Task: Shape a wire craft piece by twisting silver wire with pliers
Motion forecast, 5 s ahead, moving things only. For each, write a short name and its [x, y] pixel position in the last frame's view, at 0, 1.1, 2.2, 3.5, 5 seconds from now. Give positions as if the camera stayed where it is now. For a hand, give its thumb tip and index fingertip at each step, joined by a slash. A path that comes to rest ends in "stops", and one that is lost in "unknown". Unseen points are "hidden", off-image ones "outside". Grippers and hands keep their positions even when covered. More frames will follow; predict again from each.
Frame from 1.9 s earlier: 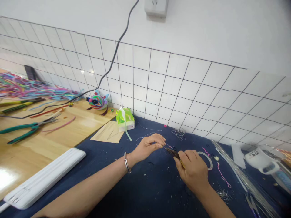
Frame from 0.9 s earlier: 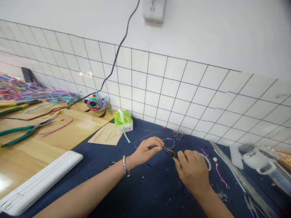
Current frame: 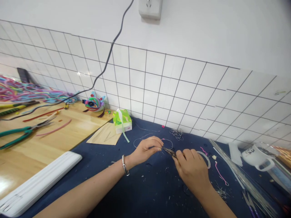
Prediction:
silver wire ring craft piece: [166, 145] [160, 143] [162, 152] stops
left hand: [160, 149]/[163, 150] [158, 143]/[159, 146] [161, 151]/[163, 152] [160, 152]/[162, 154] [161, 149]/[162, 151]
right hand: [177, 158]/[179, 155] [176, 157]/[178, 155] [163, 153]/[162, 157] [165, 154]/[163, 156] [168, 151]/[166, 152]

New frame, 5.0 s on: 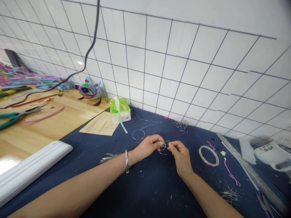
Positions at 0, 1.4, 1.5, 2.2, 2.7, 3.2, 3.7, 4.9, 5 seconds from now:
yellow-handled pliers: [181, 149] [181, 149] [181, 149] [181, 149] [176, 150] [173, 150] [174, 147] [176, 148] [176, 148]
silver wire ring craft piece: [165, 148] [164, 149] [164, 147] [165, 145] [165, 146] [165, 143] [162, 137] [164, 139] [164, 137]
left hand: [164, 143]/[164, 145] [164, 142]/[164, 144] [163, 140]/[163, 143] [162, 140]/[164, 142] [163, 141]/[165, 143] [164, 143]/[162, 142] [161, 137]/[162, 136] [160, 137]/[162, 138] [160, 138]/[162, 139]
right hand: [171, 145]/[169, 147] [172, 145]/[167, 147] [172, 145]/[167, 145] [170, 149]/[168, 148] [171, 148]/[169, 150] [167, 153]/[170, 139] [179, 152]/[177, 150] [175, 150]/[175, 145] [175, 150]/[175, 145]

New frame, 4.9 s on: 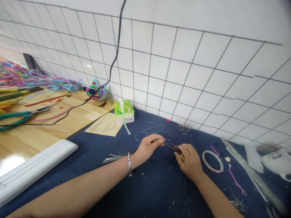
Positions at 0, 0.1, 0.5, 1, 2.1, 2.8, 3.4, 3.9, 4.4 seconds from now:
left hand: [163, 140]/[165, 141] [163, 141]/[165, 142] [163, 144]/[167, 144] [164, 144]/[167, 145] [166, 147]/[168, 149] [166, 148]/[169, 150] [166, 148]/[168, 150] [164, 147]/[166, 149] [160, 145]/[162, 150]
right hand: [178, 154]/[178, 148] [178, 154]/[178, 149] [178, 153]/[179, 147] [177, 155]/[177, 151] [175, 158]/[175, 154] [175, 158]/[175, 156] [175, 158]/[175, 157] [176, 156]/[177, 155] [177, 155]/[178, 151]

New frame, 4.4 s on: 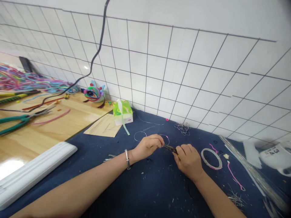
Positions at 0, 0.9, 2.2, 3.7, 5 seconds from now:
yellow-handled pliers: [174, 151] [174, 152] [172, 157] [172, 157] [180, 148]
silver wire ring craft piece: [164, 140] [164, 141] [161, 150] [161, 151] [156, 148]
left hand: [159, 144]/[160, 149] [158, 145]/[160, 150] [158, 151]/[157, 157] [160, 152]/[156, 155] [153, 148]/[151, 145]
right hand: [176, 153]/[177, 150] [176, 154]/[177, 151] [173, 159]/[175, 157] [173, 159]/[174, 157] [171, 158]/[170, 154]

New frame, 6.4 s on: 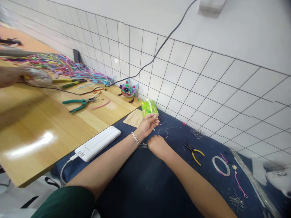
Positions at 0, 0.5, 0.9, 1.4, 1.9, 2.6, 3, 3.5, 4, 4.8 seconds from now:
silver wire ring craft piece: [159, 121] [158, 121] [165, 126] [187, 152] [184, 154] [184, 162] [184, 160] stops
short straight silver wire: hidden hidden [167, 140] [192, 148] [187, 152] [185, 157] [187, 154] [185, 157] [187, 157] [187, 152]
left hand: [156, 116]/[157, 116] [155, 115]/[156, 115] [163, 122]/[162, 122] [184, 145]/[185, 148] [183, 147]/[182, 150] [185, 155]/[184, 157] [185, 153]/[183, 155] [187, 153]/[185, 154] [188, 151]/[186, 155] [188, 152]/[188, 155]
right hand: [151, 144]/[151, 145] [156, 144]/[156, 143] [174, 142]/[172, 143] [200, 156]/[195, 155] [194, 156]/[190, 154] [192, 159]/[188, 155] [194, 157]/[190, 153] [190, 159]/[186, 159] [191, 157]/[197, 148] [196, 159]/[195, 158]

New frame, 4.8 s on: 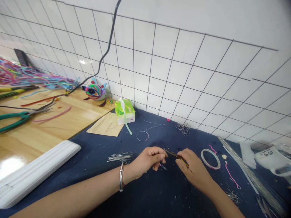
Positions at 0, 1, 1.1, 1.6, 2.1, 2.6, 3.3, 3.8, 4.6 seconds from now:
yellow-handled pliers: [179, 157] [175, 157] [176, 157] [176, 159] [176, 156] [179, 153] stops
silver wire ring craft piece: [162, 164] [163, 169] [163, 172] [168, 174] [165, 171] [165, 165] [166, 162] [164, 162] [166, 170]
short straight silver wire: [165, 155] hidden hidden hidden hidden hidden [170, 154] [167, 160] [169, 168]
left hand: [166, 154]/[167, 158] [166, 156]/[169, 159] [166, 156]/[169, 160] [166, 160]/[169, 162] [166, 157]/[168, 160] [165, 155]/[167, 157] [166, 155]/[168, 152] [164, 156]/[166, 154] [166, 163]/[169, 162]
right hand: [178, 160]/[177, 159] [178, 160]/[180, 156] [178, 162]/[180, 154] [177, 163]/[178, 155] [175, 161]/[178, 153] [177, 155]/[178, 147] [173, 158]/[170, 160] [175, 162]/[173, 166] [173, 168]/[175, 172]

